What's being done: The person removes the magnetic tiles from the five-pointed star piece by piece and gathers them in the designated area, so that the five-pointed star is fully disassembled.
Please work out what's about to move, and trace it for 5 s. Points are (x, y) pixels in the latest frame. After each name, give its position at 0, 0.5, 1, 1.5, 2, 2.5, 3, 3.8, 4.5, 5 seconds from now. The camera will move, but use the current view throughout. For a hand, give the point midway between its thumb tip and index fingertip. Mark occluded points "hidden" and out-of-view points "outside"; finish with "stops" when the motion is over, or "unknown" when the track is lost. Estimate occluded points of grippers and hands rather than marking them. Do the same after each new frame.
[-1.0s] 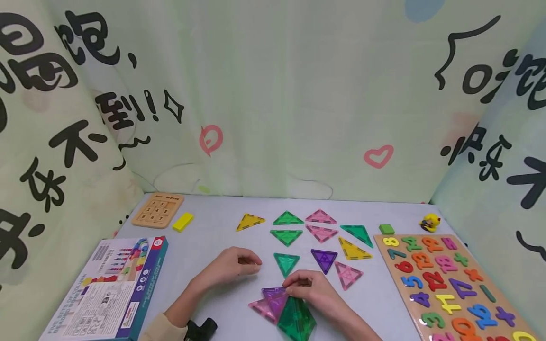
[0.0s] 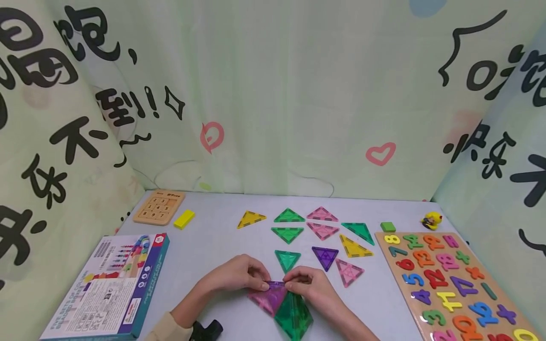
pink triangular magnetic tile: (264, 299) (267, 299) (262, 291) (255, 247) (256, 236) stops
purple triangular magnetic tile: (276, 293) (276, 291) (274, 289) (273, 290) (273, 290) (272, 289) (272, 295) (266, 270) (264, 261) (263, 260)
teal triangular magnetic tile: (293, 318) (293, 317) (280, 318) (281, 318) (281, 318) (282, 318) (282, 319) (280, 316) (281, 316) (281, 310)
left hand: (276, 282) (269, 284) (260, 279) (252, 243) (255, 232) (263, 251) (277, 280) (265, 263) (262, 256) (275, 291)
right hand: (291, 276) (289, 277) (288, 280) (288, 280) (288, 281) (289, 281) (288, 282) (288, 281) (290, 288) (293, 279)

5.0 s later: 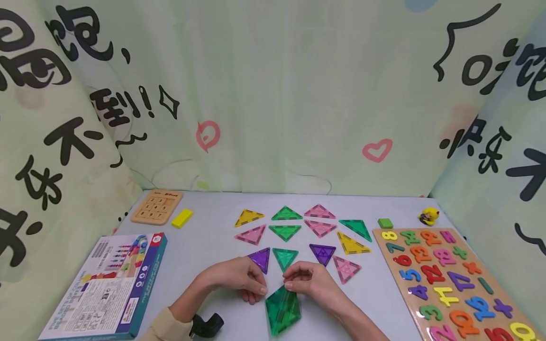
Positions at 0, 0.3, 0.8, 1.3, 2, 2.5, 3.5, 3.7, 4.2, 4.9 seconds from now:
teal triangular magnetic tile: (278, 308) (277, 307) (277, 305) (273, 305) (260, 289) (216, 242) (211, 233) stops
green triangular magnetic tile: hidden hidden hidden (283, 315) (280, 320) (279, 319) (276, 314) (274, 310) (275, 305) (247, 284)
purple triangular magnetic tile: hidden hidden hidden hidden (274, 306) (274, 305) (272, 300) (271, 296) stops
left hand: (273, 289) (275, 292) (277, 291) (275, 291) (265, 276) (224, 231) (250, 261) (266, 288) (273, 294) (244, 277)
right hand: (290, 276) (289, 274) (290, 275) (288, 278) (288, 288) (288, 288) (286, 285) (287, 280) stops

